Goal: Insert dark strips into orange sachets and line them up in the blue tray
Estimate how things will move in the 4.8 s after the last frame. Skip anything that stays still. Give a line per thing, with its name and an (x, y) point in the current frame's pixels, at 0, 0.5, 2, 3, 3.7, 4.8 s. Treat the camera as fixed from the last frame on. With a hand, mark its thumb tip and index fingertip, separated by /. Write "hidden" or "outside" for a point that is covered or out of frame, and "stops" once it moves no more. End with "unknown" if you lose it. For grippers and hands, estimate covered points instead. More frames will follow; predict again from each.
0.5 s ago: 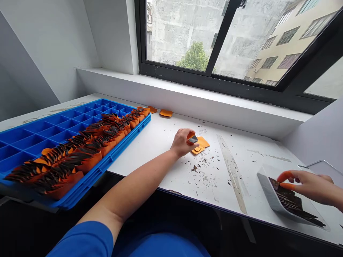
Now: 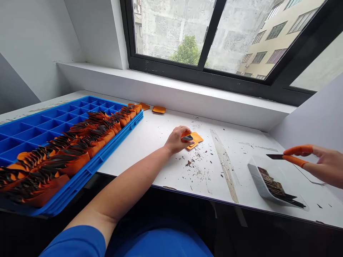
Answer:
orange sachet: (187, 137) (187, 138) (190, 144) (201, 143) (197, 144) (198, 145)
dark strip: (240, 158) (206, 136) (195, 143) hidden hidden hidden
left hand: (193, 142)/(190, 134) (198, 145)/(193, 136) (199, 149)/(200, 139) (203, 143)/(202, 143) (193, 143)/(197, 144) (196, 149)/(195, 145)

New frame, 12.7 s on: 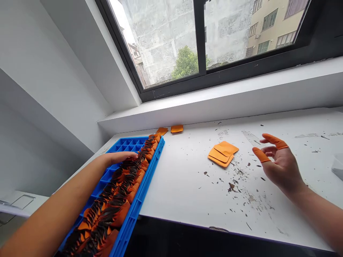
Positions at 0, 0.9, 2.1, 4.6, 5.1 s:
orange sachet: (220, 155) (220, 155) (220, 153) (248, 150) (245, 152)
left hand: (141, 154)/(140, 162) (138, 157)/(137, 162) (233, 154)/(215, 143) unknown
right hand: (252, 149)/(261, 135) (258, 143)/(261, 135) (250, 148)/(252, 137) (248, 153)/(251, 149) (245, 154)/(246, 152)

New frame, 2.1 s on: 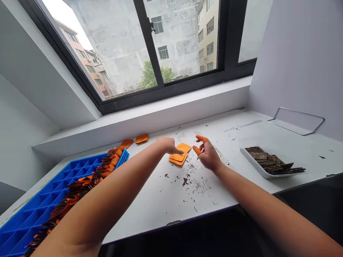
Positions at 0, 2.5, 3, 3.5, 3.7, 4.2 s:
orange sachet: (177, 156) (195, 148) (193, 150) (190, 152) (189, 152) (184, 157)
blue compartment tray: (67, 194) hidden hidden (71, 203) stops
right hand: (194, 147)/(196, 137) (194, 151)/(196, 148) (192, 153)/(193, 150) (190, 153)/(190, 152) (189, 156)/(188, 154) (188, 155)/(188, 154)

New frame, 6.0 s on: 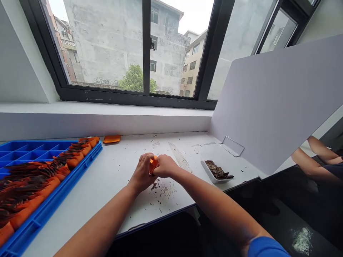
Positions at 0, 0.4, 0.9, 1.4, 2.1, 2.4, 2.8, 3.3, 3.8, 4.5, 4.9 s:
orange sachet: (153, 166) (154, 166) (152, 164) (151, 164) (153, 165) (153, 163) (150, 159) (155, 164) (150, 160) (148, 162) (147, 162)
dark strip: hidden hidden hidden hidden (215, 161) (189, 150) (158, 157) (162, 166) (153, 157) (149, 159) (150, 160)
left hand: (154, 171)/(155, 162) (157, 170)/(158, 164) (156, 166)/(156, 160) (157, 166)/(157, 159) (160, 167)/(158, 162) (160, 166)/(158, 154) (157, 164)/(151, 147) (157, 171)/(155, 151) (157, 162)/(150, 158) (154, 164)/(148, 160) (155, 164)/(146, 162)
right hand: (155, 172)/(158, 171) (156, 169)/(161, 169) (166, 155)/(168, 151) (213, 167)/(215, 163) (213, 161)/(218, 159) (191, 152)/(195, 149) (158, 154)/(162, 156) (161, 163)/(164, 164) (153, 154)/(153, 152) (146, 168)/(148, 163) (151, 167)/(150, 161)

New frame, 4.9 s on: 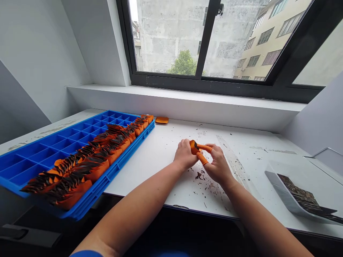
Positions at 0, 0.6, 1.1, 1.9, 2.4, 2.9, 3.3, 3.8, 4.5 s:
orange sachet: (193, 147) (195, 149) (196, 149) (199, 154) (201, 155) (200, 156) (202, 155) (203, 154) (202, 152)
left hand: (201, 152)/(192, 147) (203, 154)/(195, 149) (211, 157)/(196, 149) (149, 117)/(148, 105) (122, 119)/(124, 115) (124, 121)/(126, 121) (123, 122)/(125, 122) (127, 116)/(120, 131) (180, 146)/(181, 131)
right hand: (199, 153)/(197, 147) (199, 156)/(197, 151) (202, 155)/(200, 147) (210, 156)/(204, 147) (209, 156)/(203, 148) (207, 157)/(202, 148) (209, 155)/(203, 147) (209, 153)/(205, 147) (208, 151)/(204, 148)

